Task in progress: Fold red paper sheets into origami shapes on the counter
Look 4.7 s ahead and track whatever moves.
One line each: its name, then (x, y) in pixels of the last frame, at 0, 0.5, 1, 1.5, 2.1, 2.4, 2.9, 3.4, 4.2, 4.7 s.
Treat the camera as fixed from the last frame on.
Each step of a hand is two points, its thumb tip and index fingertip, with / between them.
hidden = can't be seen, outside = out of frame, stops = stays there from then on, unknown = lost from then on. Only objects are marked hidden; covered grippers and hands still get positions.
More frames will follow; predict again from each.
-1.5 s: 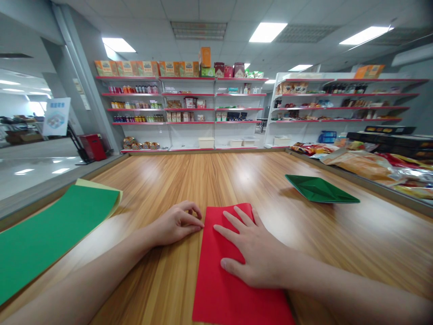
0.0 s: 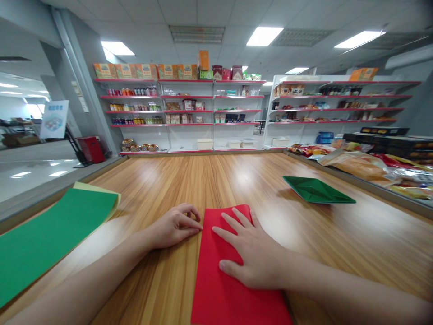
red paper sheet: (234, 262) (234, 261) (235, 262) (235, 261) (234, 260) (239, 258) (240, 252) (236, 234) (236, 245) (236, 242)
left hand: (198, 231)/(205, 232) (199, 231)/(205, 232) (198, 231)/(205, 232) (198, 231)/(205, 232) (200, 232)/(204, 236) (201, 232)/(205, 235) (202, 234)/(205, 237) (205, 207)/(205, 202) (205, 218)/(207, 227) (207, 223)/(214, 224)

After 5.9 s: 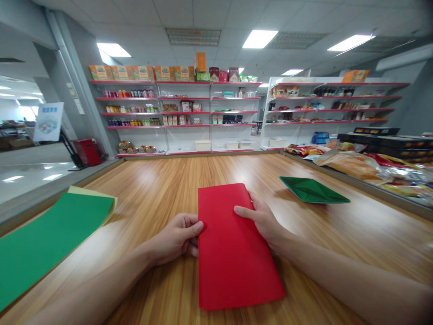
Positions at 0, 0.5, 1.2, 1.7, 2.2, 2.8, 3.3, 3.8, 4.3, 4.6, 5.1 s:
red paper sheet: (233, 244) (233, 243) (231, 245) (233, 247) (230, 244) (233, 250) (233, 253) (233, 255) (232, 255) (233, 255) (236, 258)
left hand: (207, 227)/(213, 233) (208, 225)/(212, 233) (208, 225)/(209, 240) (209, 226)/(210, 243) (212, 229)/(214, 242) (202, 216)/(202, 220) (200, 214)/(203, 215) (199, 211)/(205, 216) (199, 210)/(205, 218) (199, 213)/(202, 206) (203, 232)/(207, 223)
right hand: (237, 208)/(233, 194) (235, 209)/(233, 193) (235, 210)/(232, 192) (235, 211)/(231, 197) (235, 210)/(232, 196) (235, 213)/(230, 200) (234, 218)/(227, 201) (233, 220)/(227, 204) (231, 220)/(228, 205) (232, 219)/(228, 204) (226, 263)/(210, 240)

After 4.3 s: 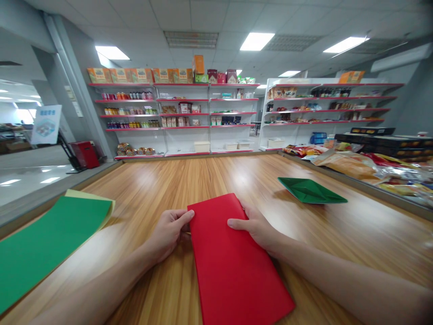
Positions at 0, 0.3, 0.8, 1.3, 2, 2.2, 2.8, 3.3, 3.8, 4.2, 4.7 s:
left hand: (197, 212)/(203, 220) (198, 215)/(200, 208) (202, 234)/(206, 225) (196, 238)/(199, 242) (196, 238)/(200, 243) (196, 238)/(200, 243) stops
right hand: (230, 222)/(226, 206) (230, 221)/(226, 205) (224, 266)/(208, 242) (222, 286)/(204, 246) stops

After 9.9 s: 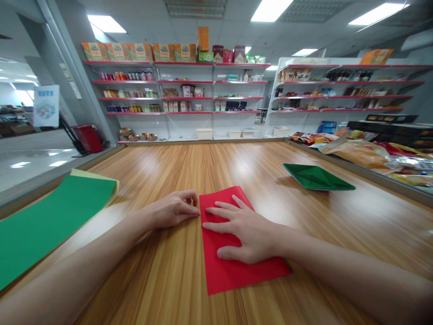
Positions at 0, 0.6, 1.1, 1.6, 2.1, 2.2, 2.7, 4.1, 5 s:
red paper sheet: (235, 237) (236, 237) (235, 237) (236, 237) (236, 238) (236, 239) (237, 238) (238, 209) (219, 182)
left hand: (197, 214)/(202, 219) (198, 216)/(202, 222) (206, 229)/(205, 215) (216, 263)/(208, 224) (221, 269)/(207, 226) (222, 271)/(206, 227) (228, 268)/(207, 229) (215, 208)/(217, 223) (209, 199)/(210, 213)
right hand: (221, 260)/(203, 227) (221, 260)/(204, 227) (220, 260)/(203, 228) (221, 260)/(203, 228) (222, 261)/(205, 222) (222, 245)/(212, 210) (216, 197)/(221, 184) (247, 196)/(241, 185) (242, 202)/(241, 215)

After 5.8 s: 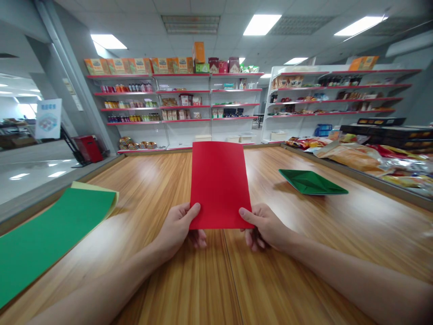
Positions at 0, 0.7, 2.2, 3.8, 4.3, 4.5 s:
red paper sheet: (220, 184) (230, 227) (237, 229) (212, 188) (219, 201) (223, 208)
left hand: (202, 204)/(205, 214) (207, 210)/(209, 224) (219, 224)/(219, 239) (207, 209)/(208, 210) (212, 219)/(215, 229) (212, 221)/(216, 225)
right hand: (238, 209)/(243, 234) (240, 211)/(231, 208) (243, 204)/(238, 203) (238, 207)/(239, 221) unknown

